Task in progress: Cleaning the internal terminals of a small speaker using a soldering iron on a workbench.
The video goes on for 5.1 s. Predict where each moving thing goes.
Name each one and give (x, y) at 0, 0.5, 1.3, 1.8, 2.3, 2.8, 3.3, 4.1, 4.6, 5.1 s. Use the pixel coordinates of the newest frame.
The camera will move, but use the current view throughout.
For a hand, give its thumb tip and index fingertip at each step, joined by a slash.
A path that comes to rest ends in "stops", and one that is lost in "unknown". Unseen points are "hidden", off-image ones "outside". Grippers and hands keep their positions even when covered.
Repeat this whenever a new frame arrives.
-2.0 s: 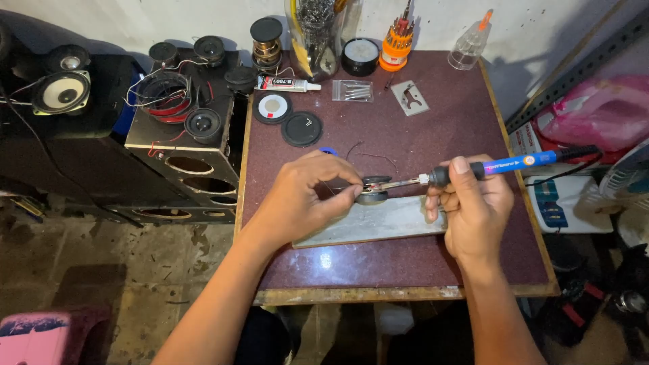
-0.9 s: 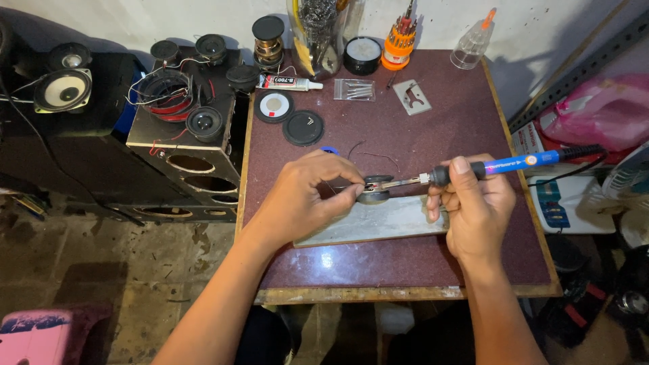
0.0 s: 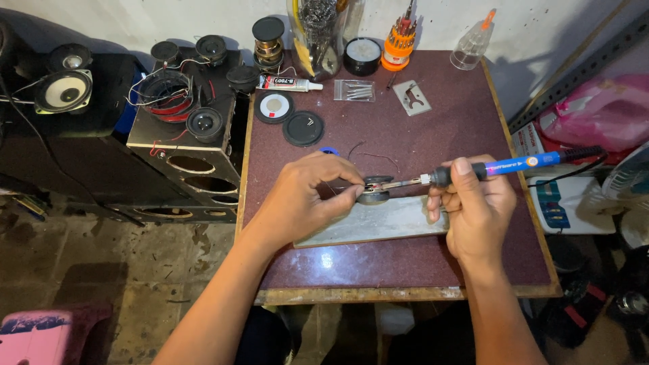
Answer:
blue soldering iron: (488, 168) (486, 168) (487, 167) (487, 168) (489, 168) (491, 168) (496, 170) (464, 184) (454, 185) (454, 185)
thin silver wire: (339, 189) (339, 189) (339, 190) (338, 189) (338, 189) (337, 189) (336, 190) (326, 183) (332, 190) (339, 198)
left hand: (358, 191)/(363, 186) (359, 191)/(363, 186) (360, 193)/(363, 187) (359, 191)/(364, 186) (359, 191)/(365, 187) (357, 190)/(364, 185) (361, 189)/(364, 184) (337, 191)/(341, 178) (368, 201)/(368, 177) (366, 192)/(368, 183)
right hand: (459, 162)/(446, 166) (457, 161)/(444, 166) (459, 160)/(445, 166) (457, 160)/(444, 165) (464, 158)/(446, 166) (470, 157)/(451, 168) (475, 161)/(455, 160) (435, 170)/(437, 149) (421, 172)/(424, 148) (419, 173)/(423, 147)

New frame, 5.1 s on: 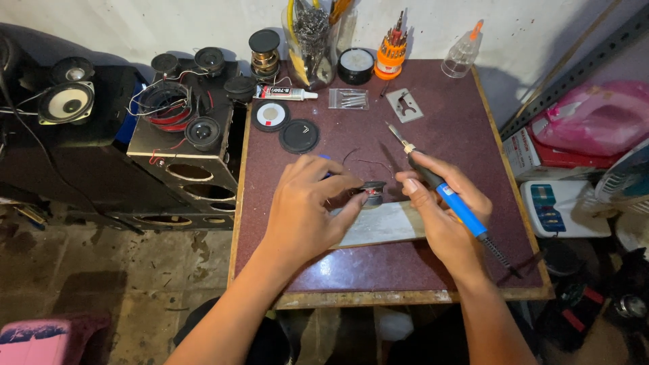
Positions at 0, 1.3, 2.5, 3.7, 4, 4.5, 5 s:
blue soldering iron: (443, 190) (442, 188) (428, 190) (487, 179) (480, 183) (427, 197) (420, 200)
thin silver wire: (333, 203) hidden (325, 185) (324, 190) (327, 195) (334, 190) (338, 192)
left hand: (359, 197)/(360, 188) (358, 193)/(350, 188) (349, 188)/(334, 180) (342, 193)/(345, 193) (347, 198)/(349, 195) (357, 196)/(361, 190) (361, 194)/(364, 193)
right hand: (409, 178)/(413, 153) (405, 179)/(411, 151) (389, 186)/(395, 158) (462, 174)/(463, 159) (454, 180)/(454, 165) (379, 199)/(400, 166) (382, 195)/(390, 175)

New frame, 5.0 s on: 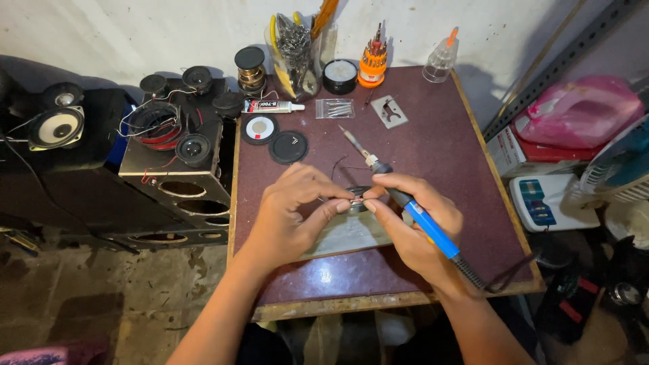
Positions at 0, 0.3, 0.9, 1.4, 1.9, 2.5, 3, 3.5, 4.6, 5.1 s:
blue soldering iron: (408, 203) (410, 203) (474, 182) (465, 184) (461, 188) (457, 191) (456, 190) (455, 187) (460, 188) (471, 184)
thin silver wire: (328, 201) (324, 206) (312, 203) (314, 204) (314, 203) (314, 203) (314, 203) (314, 203) (315, 203) (313, 198)
left hand: (350, 201)/(353, 199) (350, 207)/(352, 204) (333, 205)/(332, 201) (337, 206)/(335, 202) (337, 207)/(336, 201) (337, 207)/(336, 202) (335, 208)/(334, 202) (337, 207)/(336, 201) (339, 207)/(338, 202) (333, 197)/(336, 196)
right hand: (371, 200)/(377, 181) (371, 200)/(381, 178) (463, 174)/(439, 164) (458, 175)/(434, 174) (446, 178)/(428, 180) (439, 182)/(424, 184) (436, 181)/(422, 184) (435, 179)/(422, 181) (444, 178)/(428, 180) (463, 174)/(443, 177)

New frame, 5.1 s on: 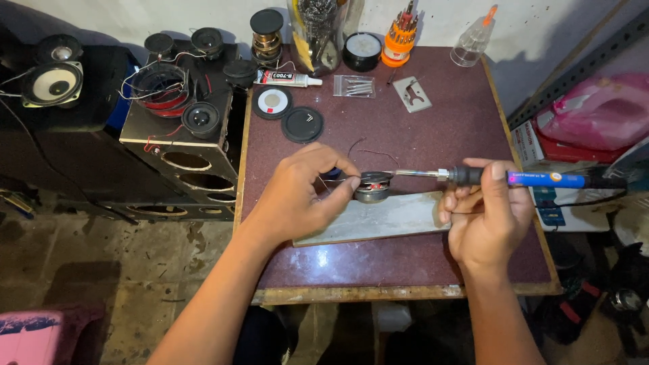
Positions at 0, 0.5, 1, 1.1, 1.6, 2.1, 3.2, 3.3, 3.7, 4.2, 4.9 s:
blue soldering iron: (503, 177) (499, 181) (508, 180) (509, 179) (507, 179) (507, 179) (507, 181) (508, 181) (504, 185) (496, 190) (490, 190)
left hand: (352, 181)/(354, 180) (352, 189)/(354, 185) (351, 187)/(358, 171) (351, 187)/(358, 172) (367, 193)/(368, 178) (364, 190)/(366, 178) (335, 202)/(337, 190) (335, 205)/(340, 189) (349, 191)/(355, 189) (356, 192)/(358, 187) (356, 190)/(357, 184)
right hand: (496, 166)/(472, 168) (489, 167)/(465, 173) (500, 166)/(472, 160) (501, 166)/(474, 160) (497, 166)/(471, 159) (496, 166)/(471, 159) (501, 168)/(473, 161) (500, 169)/(472, 161) (488, 171)/(470, 166) (473, 178)/(462, 179) (465, 177)/(453, 178)

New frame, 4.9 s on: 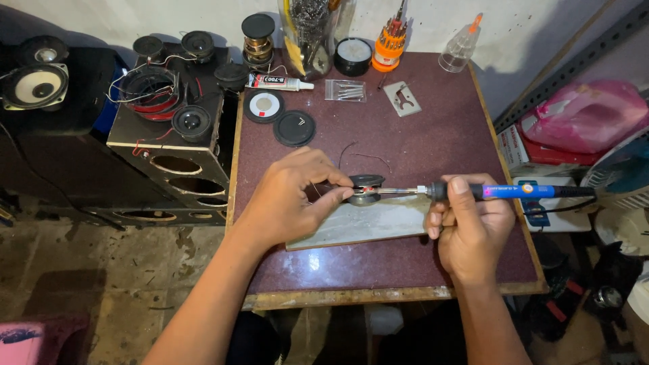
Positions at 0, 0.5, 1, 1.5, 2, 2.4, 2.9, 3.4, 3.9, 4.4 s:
blue soldering iron: (479, 192) (477, 190) (477, 190) (475, 189) (476, 188) (477, 168) (470, 166) (469, 167) (469, 166) (475, 170)
right hand: (455, 179)/(443, 180) (452, 180)/(441, 180) (452, 179)/(441, 179) (451, 180)/(440, 179) (452, 177)/(441, 178) (458, 158)/(444, 162) (447, 157)/(433, 165) (446, 157)/(432, 163) (444, 158)/(433, 164) (454, 158)/(441, 165)

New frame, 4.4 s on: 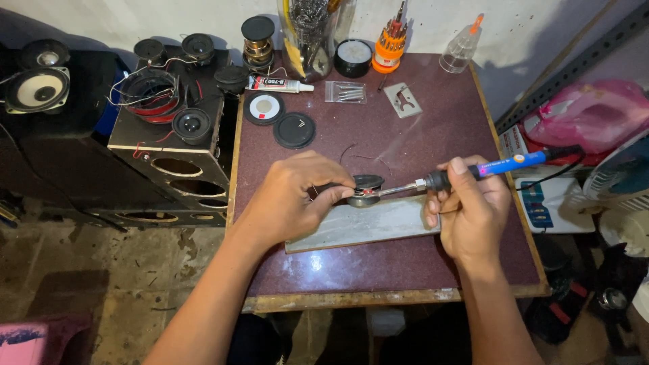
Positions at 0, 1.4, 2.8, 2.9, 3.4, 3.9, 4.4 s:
right hand: (454, 160)/(441, 167) (450, 161)/(438, 168) (445, 162)/(435, 167) (450, 162)/(439, 168) (456, 159)/(442, 167) (468, 156)/(452, 164) (458, 160)/(444, 166)

